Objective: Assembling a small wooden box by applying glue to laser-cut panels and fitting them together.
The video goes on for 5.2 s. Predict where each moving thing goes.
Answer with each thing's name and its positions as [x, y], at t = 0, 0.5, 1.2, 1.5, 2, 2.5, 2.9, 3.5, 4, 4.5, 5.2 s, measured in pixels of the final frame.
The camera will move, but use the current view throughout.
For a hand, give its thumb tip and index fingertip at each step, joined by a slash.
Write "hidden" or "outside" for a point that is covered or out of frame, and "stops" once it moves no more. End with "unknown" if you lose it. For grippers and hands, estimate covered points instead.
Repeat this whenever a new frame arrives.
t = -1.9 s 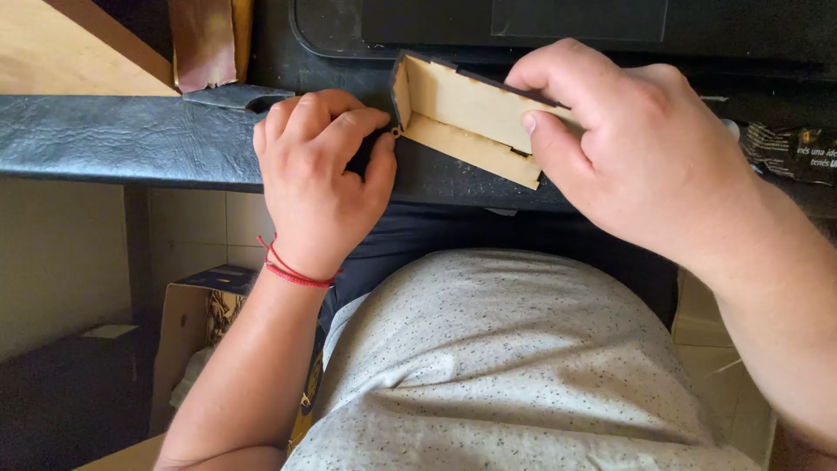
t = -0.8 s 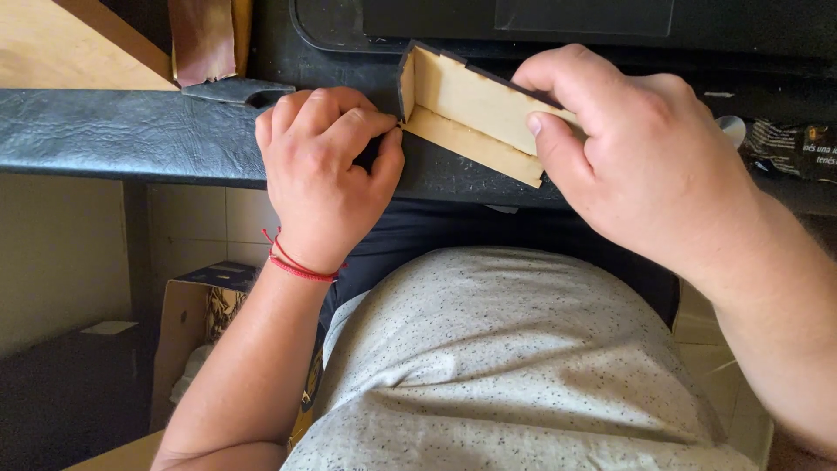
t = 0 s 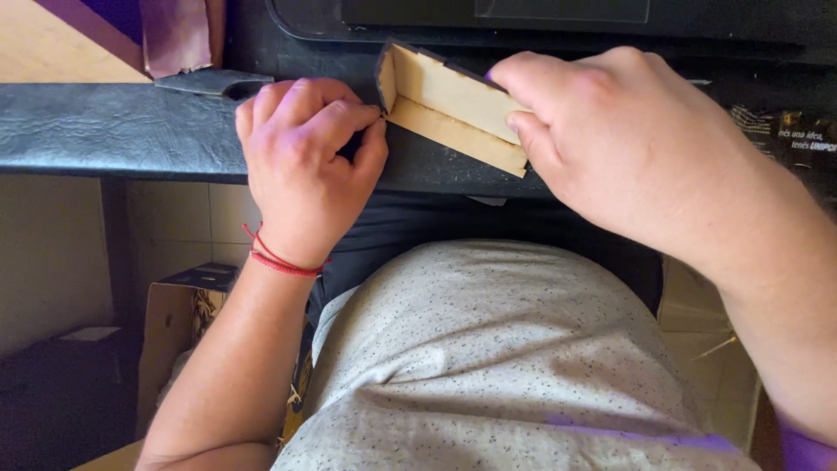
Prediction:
partly assembled wooden box: [452, 109] [442, 105] [437, 105] [440, 106] [430, 104] [446, 110] [442, 110] [443, 115] [442, 123] [542, 216] [527, 149]
left hand: [372, 113]/[373, 122] [368, 115]/[375, 122] [410, 116]/[356, 124] [389, 73]/[345, 115] [385, 78]/[346, 117] [390, 80]/[340, 120] [404, 137]/[369, 121] [402, 130]/[357, 134] [406, 137]/[359, 129] [484, 250]/[512, 191] [473, 171]/[462, 133]
right hand: [524, 121]/[522, 110] [508, 113]/[539, 121] [534, 116]/[517, 129] [526, 122]/[510, 122] [500, 119]/[491, 111] [536, 104]/[517, 122] [528, 107]/[508, 116] [525, 113]/[520, 124] [515, 119]/[505, 126] [560, 235]/[513, 192] [571, 171]/[502, 170]

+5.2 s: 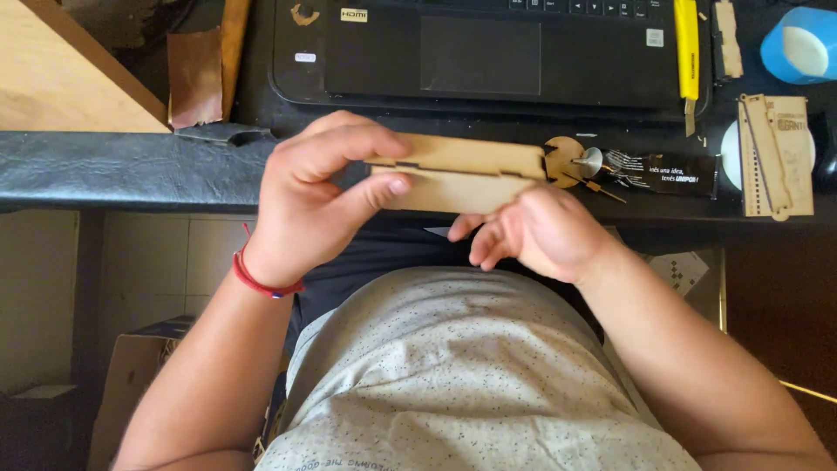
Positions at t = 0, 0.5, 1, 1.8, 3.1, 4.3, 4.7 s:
partly assembled wooden box: [458, 173] [468, 247] [470, 246] [473, 236] [464, 193] [459, 169] [437, 172]
left hand: [411, 179]/[403, 153] [410, 216]/[410, 194] [420, 219]/[420, 197] [421, 233]/[419, 186] [418, 191]/[421, 157] [404, 190]/[400, 152] [423, 213]/[409, 148]
right hand: [498, 194]/[448, 197] [514, 249]/[530, 164] [512, 242]/[514, 199] [519, 227]/[546, 134] [501, 197]/[554, 169] [487, 181]/[498, 97] [471, 168]/[482, 177]

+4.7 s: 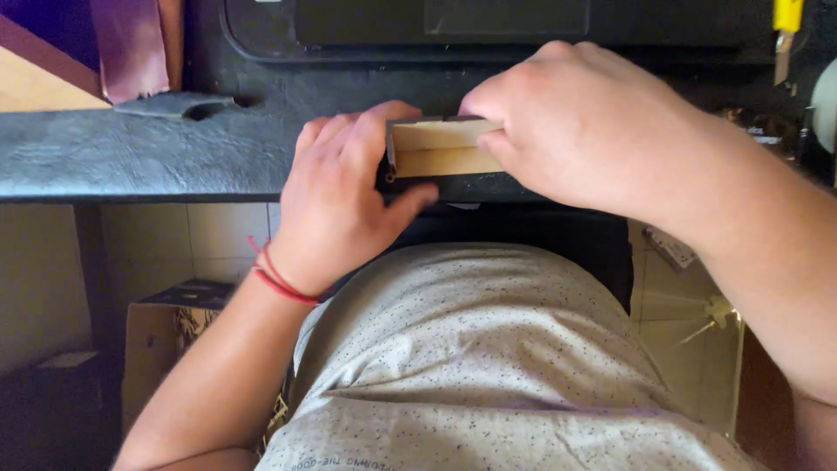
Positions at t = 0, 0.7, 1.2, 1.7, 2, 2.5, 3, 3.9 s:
partly assembled wooden box: [447, 147] [445, 148] [451, 150] [424, 150] [382, 151] [391, 135] [420, 138] [427, 142]
narrow notched wooden panel: outside outside outside outside outside outside [835, 65] [697, 13]
left hand: [432, 197]/[411, 117] [446, 173]/[448, 127] [409, 184]/[415, 125] [393, 180]/[391, 126] [347, 196]/[335, 126] [347, 177]/[344, 135] [366, 176]/[361, 139] [377, 172]/[368, 130]
right hand: [491, 141]/[505, 151] [486, 136]/[499, 144] [541, 96]/[550, 7] [666, 182]/[680, 161] [803, 162]/[798, 155] outside outside [657, 181]/[678, 154]

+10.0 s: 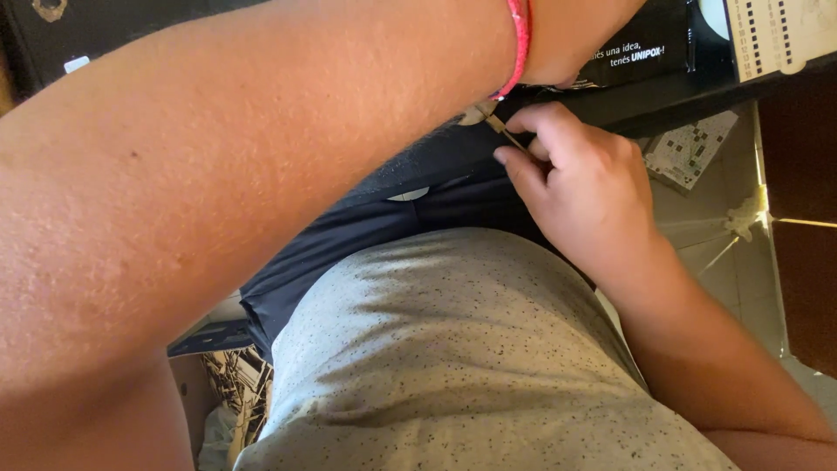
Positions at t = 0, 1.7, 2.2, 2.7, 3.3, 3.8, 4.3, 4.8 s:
narrow notched wooden panel: hidden hidden hidden hidden outside [292, 300] [177, 364] [161, 369]
thin wooden glue applicator stick: [498, 126] [501, 122] [492, 150] [599, 171] [687, 192] [445, 290] [294, 302] [295, 300]
right hand: [501, 157]/[517, 126] [524, 134]/[523, 138] [510, 151]/[514, 150] [614, 180]/[620, 170] [701, 214]/[697, 193] [474, 300]/[477, 283] [317, 302]/[311, 297] [315, 304]/[312, 290]

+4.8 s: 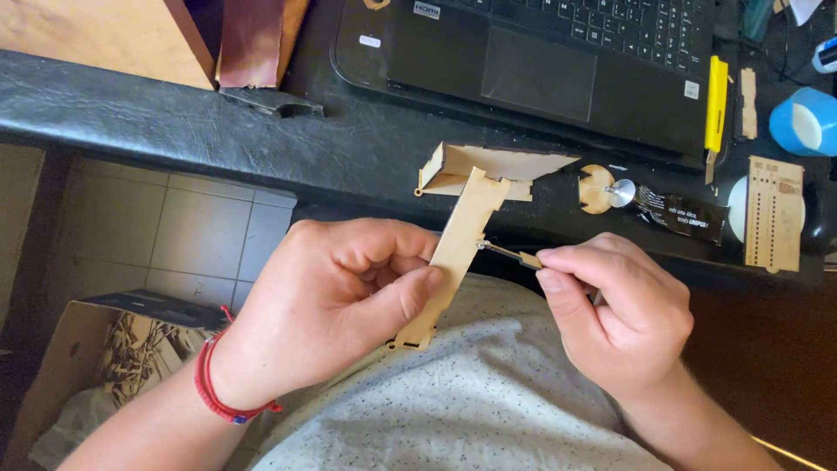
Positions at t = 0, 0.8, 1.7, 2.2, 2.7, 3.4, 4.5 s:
narrow notched wooden panel: [452, 258] [461, 256] [469, 254] [473, 262] [481, 273] [486, 255] [490, 274]
thin wooden glue applicator stick: [524, 259] [516, 286] [534, 279] [527, 298] [517, 305] [535, 287] [537, 283]
left hand: [438, 272]/[443, 286] [444, 271]/[445, 290] [451, 268]/[453, 285] [457, 268]/[470, 281] [465, 272]/[480, 282] [466, 268]/[469, 274] [470, 275]/[487, 278]
right hand: [547, 266]/[549, 256] [530, 298]/[531, 285] [552, 286]/[556, 280] [551, 303]/[540, 290] [533, 309]/[527, 301] [558, 289]/[554, 282] [558, 288]/[547, 282]

